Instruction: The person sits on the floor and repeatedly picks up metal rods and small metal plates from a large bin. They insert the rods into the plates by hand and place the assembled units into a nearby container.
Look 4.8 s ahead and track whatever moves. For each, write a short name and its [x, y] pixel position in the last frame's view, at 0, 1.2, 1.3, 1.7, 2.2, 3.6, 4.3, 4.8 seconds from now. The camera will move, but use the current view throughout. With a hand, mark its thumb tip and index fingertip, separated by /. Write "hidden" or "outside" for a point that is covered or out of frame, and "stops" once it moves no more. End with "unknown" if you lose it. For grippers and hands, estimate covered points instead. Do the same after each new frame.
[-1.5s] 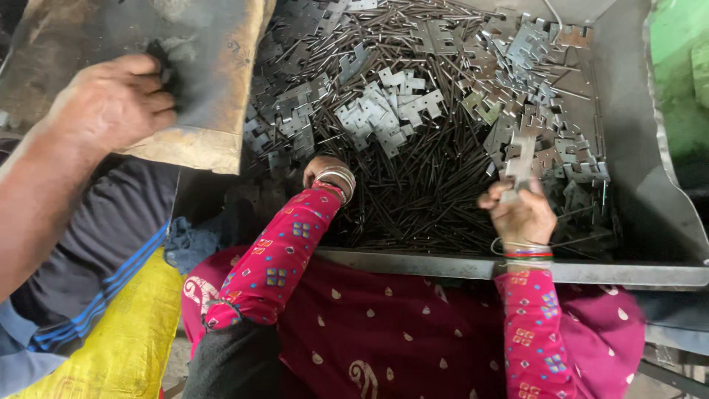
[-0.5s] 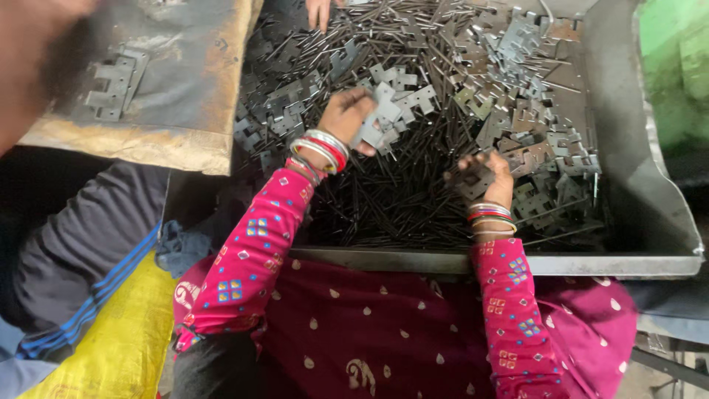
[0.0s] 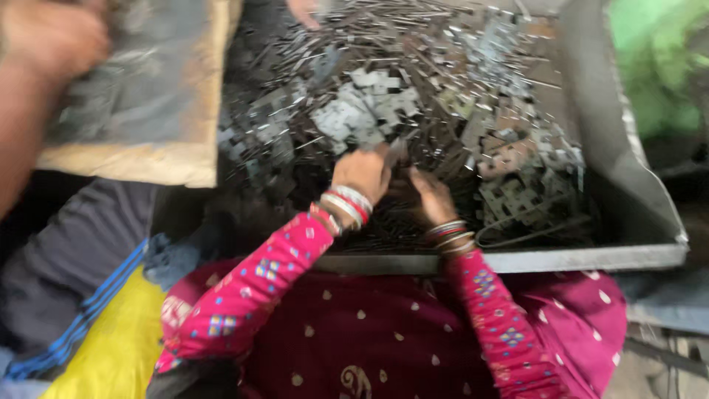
notched steel hinge plate: [399, 155] [146, 92] [118, 85] [118, 85] [118, 85] hidden hidden hidden
silver hinge plate: [393, 153] [126, 101] [95, 95] [95, 95] [95, 95] hidden hidden hidden
dark hinge plate: hidden hidden hidden hidden [434, 198] [471, 201] [225, 59] [154, 96]
silver hinge plate: hidden hidden hidden hidden hidden [392, 155] [220, 60] [138, 108]
left hand: [387, 169]/[383, 157] [299, 148]/[295, 147] [298, 148]/[295, 148] [307, 137]/[306, 140] [370, 174]/[369, 174] [386, 139]/[394, 144] [210, 81]/[209, 79] [356, 160]/[354, 152]
right hand: [415, 174]/[411, 167] [476, 178]/[490, 167] [474, 179]/[489, 167] [461, 177]/[475, 166] [436, 195]/[456, 195] [474, 171]/[464, 172] [483, 190]/[499, 181] [482, 193]/[491, 185]

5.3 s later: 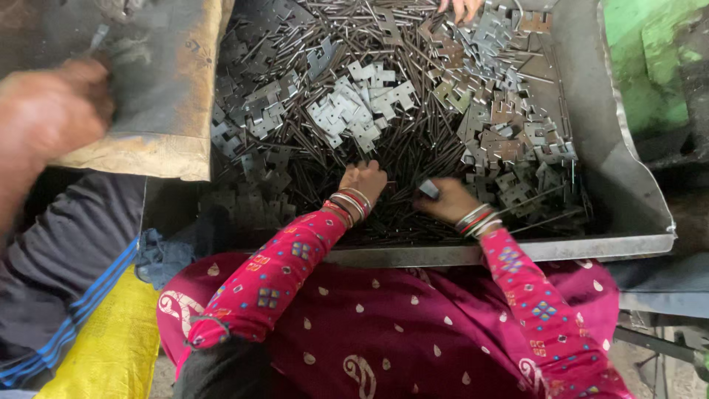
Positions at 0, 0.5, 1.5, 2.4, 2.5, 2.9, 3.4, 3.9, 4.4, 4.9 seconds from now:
greenish hinge plate: [379, 164] [382, 135] [131, 50] [112, 66] hidden hidden hidden hidden hidden hidden
notched steel hinge plate: [429, 190] [478, 161] [137, 49] [127, 68] hidden hidden hidden hidden hidden hidden
dark hinge plate: hidden hidden hidden [467, 159] [434, 176] [373, 198] [452, 169] [415, 171] [130, 43] [114, 88]
silver hinge plate: hidden hidden hidden hidden hidden [359, 118] [377, 120] [409, 175] [124, 46] [100, 100]
left hand: [374, 183]/[376, 182] [378, 136]/[376, 132] [123, 68]/[117, 62] [295, 165]/[289, 158] [300, 150]/[296, 145] [352, 116]/[351, 100] [370, 121]/[373, 113] [410, 198]/[406, 180] [116, 73]/[106, 59] [335, 161]/[327, 148]
right hand: [422, 206]/[423, 191] [468, 161]/[459, 158] [473, 184]/[492, 179] [448, 166]/[446, 167] [419, 184]/[421, 181] [385, 200]/[381, 195] [435, 185]/[432, 177] [418, 168]/[401, 177] [470, 202]/[486, 188] [457, 194]/[457, 183]

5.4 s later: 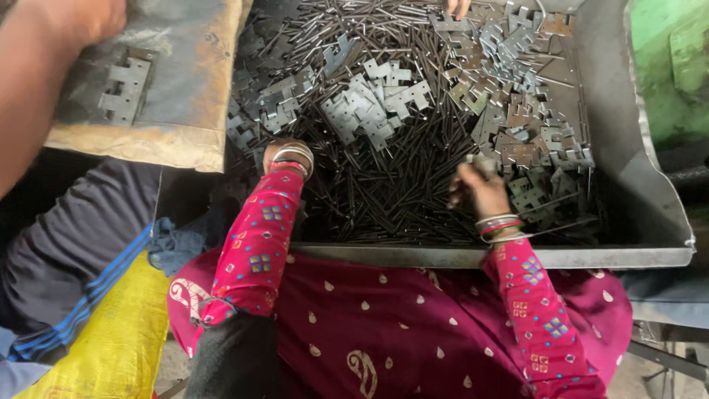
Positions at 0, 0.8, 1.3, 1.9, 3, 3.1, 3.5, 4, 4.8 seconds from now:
dark hinge plate: [482, 167] [460, 154] [425, 177] [129, 62] [100, 75] stops
silver hinge plate: hidden [375, 114] [420, 179] [120, 62] [79, 80] stops
dark hinge plate: hidden hidden hidden hidden [521, 155] [483, 178] [360, 191] [390, 193] [417, 158]
thin metal rod: hidden hidden hidden hidden [513, 169] [494, 175] [427, 195] [357, 216] hidden
silver hinge plate: hidden hidden hidden hidden hidden hidden hidden [361, 150] [407, 173]
left hand: [298, 175]/[293, 166] [360, 103]/[357, 82] [419, 193]/[412, 175] [103, 69]/[83, 53] [311, 178]/[312, 174] [319, 175]/[319, 167] [344, 163]/[345, 146] [363, 141]/[360, 136] [400, 168]/[403, 155]
right hand: [464, 167]/[457, 177] [439, 162]/[438, 161] [433, 167]/[413, 168] [495, 204]/[494, 188] [553, 148]/[527, 145] [521, 141]/[474, 159] [361, 206]/[371, 195] [377, 209]/[380, 203] [431, 180]/[425, 177]

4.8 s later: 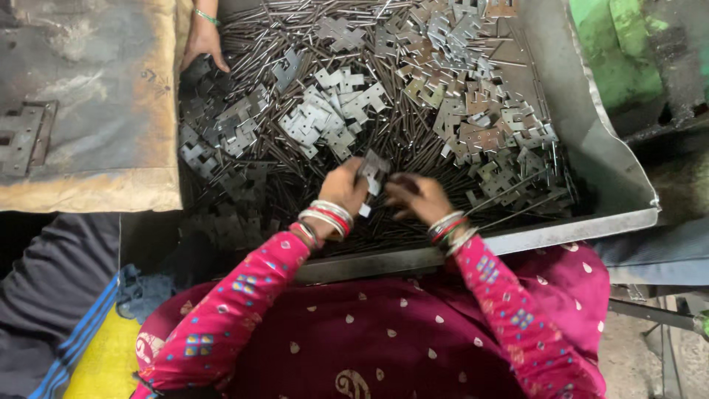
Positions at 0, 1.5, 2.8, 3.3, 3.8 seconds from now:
dark hinge plate: [378, 166] [99, 128] [99, 128] [99, 128] hidden
silver hinge plate: [370, 183] [79, 132] [79, 132] [79, 132] hidden
notched steel hinge plate: hidden [445, 182] [388, 179] [346, 159] [39, 106]
silver hinge plate: hidden hidden [330, 177] [339, 162] [24, 113]
left hand: [364, 178]/[366, 164] [292, 212]/[284, 209] [344, 156]/[344, 157] [346, 178]/[342, 156] [71, 113]/[71, 115]
right hand: [396, 186]/[393, 182] [451, 168]/[444, 156] [385, 180]/[368, 178] [434, 163]/[453, 163] [459, 156]/[483, 145]

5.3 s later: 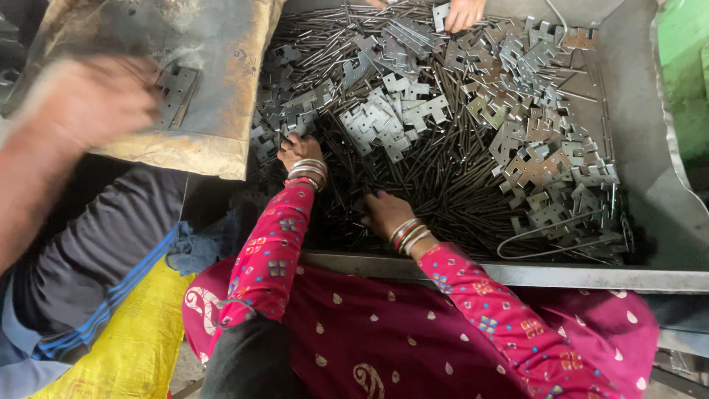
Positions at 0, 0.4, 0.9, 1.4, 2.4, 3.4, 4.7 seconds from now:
dark hinge plate: [361, 206] [387, 190] [455, 185] [417, 172] hidden [192, 87] hidden
silver hinge plate: hidden [364, 148] [410, 152] [410, 175] hidden [177, 93] hidden
dark hinge plate: hidden hidden hidden hidden hidden [362, 210] [485, 194]
left hand: [308, 149]/[304, 147] [355, 131]/[351, 113] [413, 163]/[410, 140] [406, 185]/[411, 170] [227, 79]/[197, 53] [309, 191]/[304, 182] [370, 187]/[386, 177]
right hand: [363, 219]/[370, 206] [376, 203]/[379, 193] [453, 176]/[438, 173] [482, 183]/[503, 182] [515, 175]/[528, 170] [359, 229]/[369, 209] [499, 169]/[492, 171]

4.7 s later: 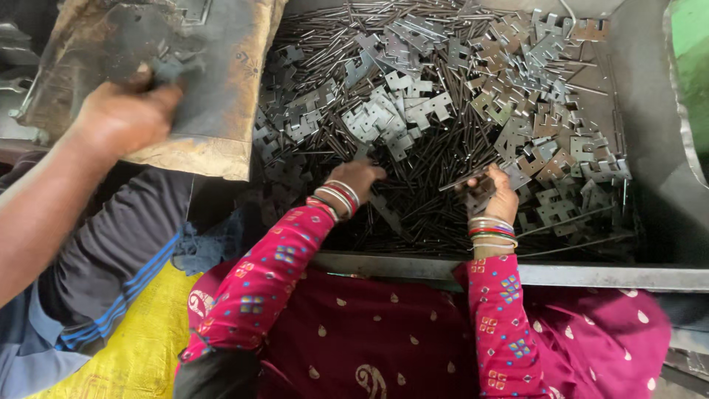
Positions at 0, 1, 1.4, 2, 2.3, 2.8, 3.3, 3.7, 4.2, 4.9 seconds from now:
dark hinge plate: [481, 193] [410, 169] [329, 144] [190, 102] [190, 102] hidden hidden hidden hidden hidden
silver hinge plate: hidden [404, 168] [322, 145] [178, 105] [178, 105] hidden hidden hidden hidden hidden
notched steel hinge plate: hidden hidden hidden hidden [523, 179] [416, 171] [402, 168] [462, 183] [343, 148] [168, 98]
silver hinge plate: hidden hidden hidden hidden hidden [364, 117] [361, 107] [390, 149] [297, 131] [151, 102]
thin metal rod: hidden hidden hidden hidden [507, 173] [428, 173] [364, 173] hidden hidden hidden
left hand: [368, 187]/[383, 177] [400, 185]/[398, 169] [338, 135]/[345, 111] [286, 110]/[280, 91] [374, 178]/[355, 146] [371, 138]/[361, 134] [357, 111]/[346, 96] [385, 138]/[387, 130] [308, 113]/[309, 96] [362, 167]/[356, 137]
right hand: [497, 166]/[490, 169] [424, 183]/[425, 176] [495, 171]/[516, 165] [529, 147]/[535, 146] [535, 160]/[533, 161] [405, 183]/[398, 179] [383, 178]/[386, 175] [463, 166]/[451, 163] [458, 178]/[478, 164] [523, 155]/[520, 148]

